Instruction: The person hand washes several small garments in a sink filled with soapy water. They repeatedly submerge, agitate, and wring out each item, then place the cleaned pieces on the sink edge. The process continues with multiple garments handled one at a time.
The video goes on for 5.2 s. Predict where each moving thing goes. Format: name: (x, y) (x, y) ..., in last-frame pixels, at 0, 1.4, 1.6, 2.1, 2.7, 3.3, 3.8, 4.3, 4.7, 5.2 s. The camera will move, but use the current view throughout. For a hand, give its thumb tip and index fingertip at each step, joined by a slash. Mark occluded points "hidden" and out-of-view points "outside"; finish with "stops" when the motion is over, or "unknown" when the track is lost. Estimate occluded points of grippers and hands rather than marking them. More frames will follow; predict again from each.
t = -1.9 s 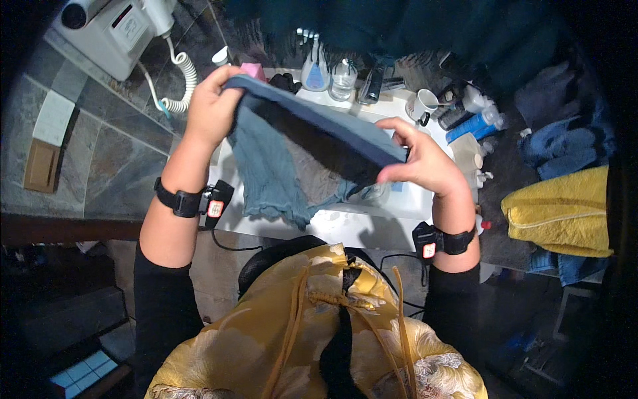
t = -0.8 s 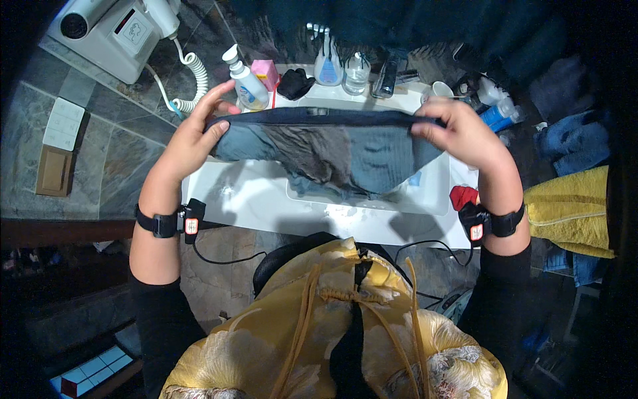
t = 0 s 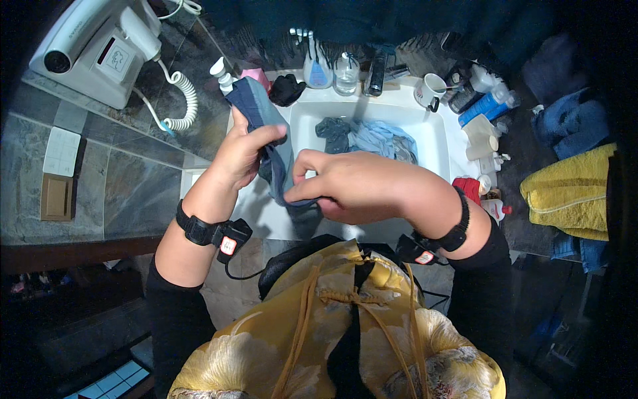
blue-gray underwear with navy waistband: (271, 145) (283, 174) (288, 181) (214, 199) (211, 200) (212, 207) stops
dark gray-green underwear: (334, 133) (334, 133) (334, 133) (334, 133) (333, 145) (333, 152) (331, 166) (336, 185) (345, 168) (336, 189)
left hand: (279, 128)/(261, 93) (264, 166)/(263, 142) (299, 209)/(285, 163) (205, 203)/(198, 182) (232, 209)/(222, 208) (280, 186)/(276, 176) (319, 154)/(331, 162) (327, 177)/(315, 161) (350, 168)/(342, 159) (341, 171)/(329, 164)
right hand: (332, 201)/(301, 202) (317, 137)/(285, 173) (296, 139)/(267, 169) (322, 172)/(319, 182) (346, 179)/(341, 170) (336, 165)/(334, 169) (345, 137)/(337, 143) (342, 180)/(346, 178) (353, 164)/(335, 165) (334, 173)/(336, 175)

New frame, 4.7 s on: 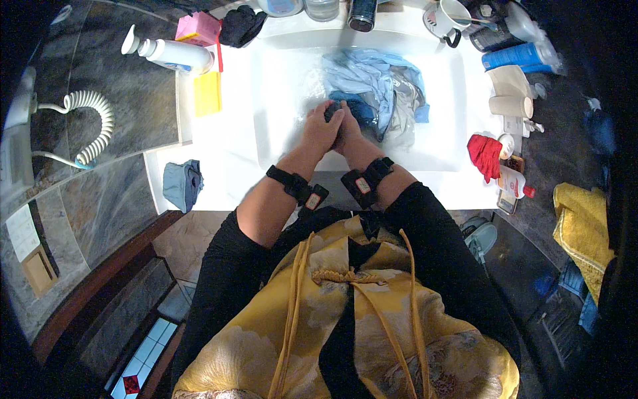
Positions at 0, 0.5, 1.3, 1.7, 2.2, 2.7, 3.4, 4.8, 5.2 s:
dark gray-green underwear: (332, 112) (323, 134) (335, 106) (322, 119) (331, 118) (335, 105) (334, 123) (313, 125) (341, 111)
left hand: (337, 113)/(327, 100) (327, 115)/(312, 106) (346, 113)/(333, 98) (326, 106)/(308, 105) (332, 127)/(324, 99) (347, 105)/(331, 99) (332, 115)/(334, 105) (322, 142)/(309, 103) (316, 115)/(314, 95)
right hand: (342, 104)/(319, 106) (320, 114)/(323, 114) (346, 93)/(328, 95) (322, 115)/(324, 112) (335, 103)/(327, 105) (323, 107)/(318, 106) (341, 105)/(326, 108) (317, 116)/(310, 107) (367, 90)/(349, 77)

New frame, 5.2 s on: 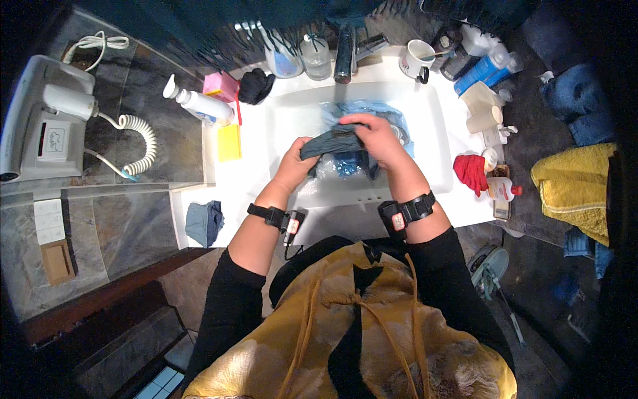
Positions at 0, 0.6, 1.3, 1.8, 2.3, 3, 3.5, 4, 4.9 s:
dark gray-green underwear: (334, 143) (328, 141) (317, 163) (316, 161) (318, 164) (303, 159) (315, 161) (318, 159) (316, 154)
left hand: (319, 158)/(317, 142) (321, 143)/(325, 118) (312, 136)/(327, 146) (319, 144)/(316, 149) (318, 143)/(311, 157) (304, 129)/(310, 115) (324, 137)/(325, 128) (320, 128)/(317, 135) (322, 134)/(322, 125)
right hand: (356, 131)/(341, 122) (351, 135)/(316, 141) (307, 164)/(307, 171) (302, 178)/(302, 172) (306, 174)/(309, 166) (295, 154)/(296, 172) (295, 170)/(296, 167) (308, 165)/(315, 169) (300, 172)/(303, 171)

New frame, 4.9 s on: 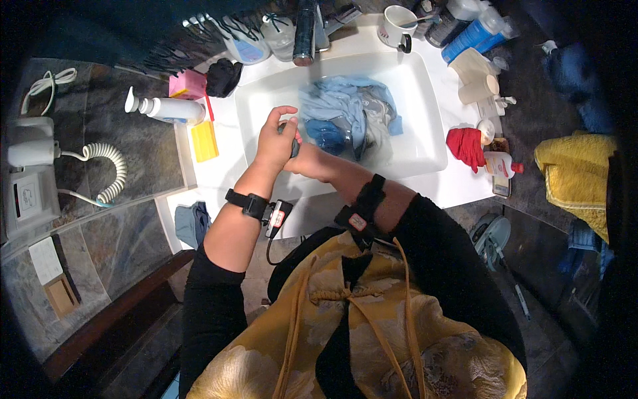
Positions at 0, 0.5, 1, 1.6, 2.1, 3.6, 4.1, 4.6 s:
dark gray-green underwear: (292, 143) (302, 138) (293, 141) (287, 132) (263, 152) (290, 150) (298, 145) (243, 179)
left hand: (296, 120)/(296, 111) (295, 120)/(292, 120) (272, 131)/(277, 124) (238, 138)/(248, 130) (202, 133)/(224, 125) (247, 188)/(233, 147) (230, 191)/(248, 167) (235, 173)/(236, 134)
right hand: (277, 164)/(281, 162) (291, 153)/(301, 150) (305, 114)/(295, 119) (341, 111)/(313, 112) (331, 113)/(331, 110) (373, 39)/(372, 38) (388, 45)/(388, 38) (265, 193)/(249, 184)

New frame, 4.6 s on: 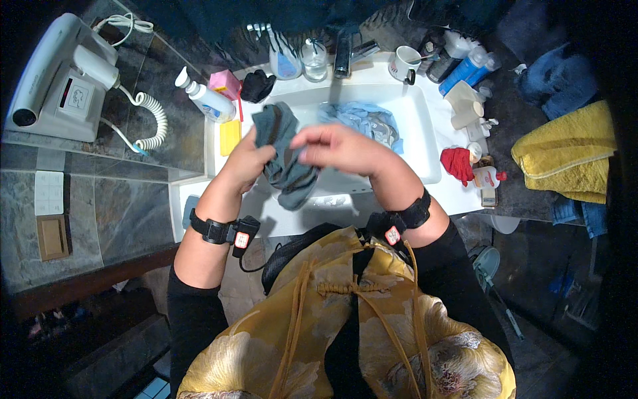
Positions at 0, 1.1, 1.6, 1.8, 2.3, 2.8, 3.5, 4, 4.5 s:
dark gray-green underwear: (283, 152) (277, 176) (202, 195) (201, 209) stops
left hand: (275, 149)/(279, 120) (283, 194)/(269, 166) (200, 209)/(194, 192) (218, 216)/(204, 209) (217, 210)/(210, 209) (216, 220)/(209, 218) (211, 222)/(203, 226) (250, 200)/(244, 191) (311, 173)/(301, 171)
right hand: (305, 159)/(291, 153) (303, 142)/(280, 180) (323, 132)/(310, 145) (351, 130)/(345, 135) (343, 160)/(342, 149) (334, 171)/(336, 165) (339, 146)/(340, 148) (325, 165)/(337, 161) (333, 136)/(328, 151)

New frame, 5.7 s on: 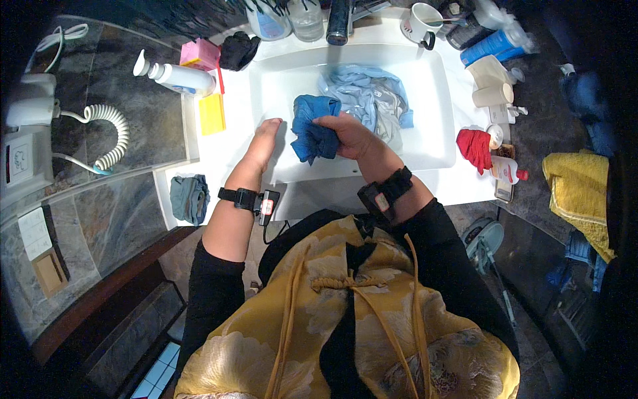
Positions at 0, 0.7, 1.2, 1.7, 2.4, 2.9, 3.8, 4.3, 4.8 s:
bright blue underwear: (314, 128) (318, 140) (309, 126) (317, 134) (330, 126) (314, 139) (330, 125) (319, 146) (314, 138)
left hand: (275, 120)/(280, 121) (299, 128)/(291, 122) (291, 119)/(304, 116) (313, 145)/(303, 117) (349, 128)/(328, 117) (320, 129)/(306, 120) (346, 132)/(327, 112) (328, 124)/(314, 121) (303, 145)/(309, 121)
right hand: (317, 121)/(308, 117) (330, 130)/(324, 122) (322, 114)/(316, 114) (326, 144)/(332, 120) (335, 114)/(317, 113) (321, 129)/(324, 120) (333, 104)/(316, 110) (323, 119)/(319, 122) (328, 141)/(326, 119)

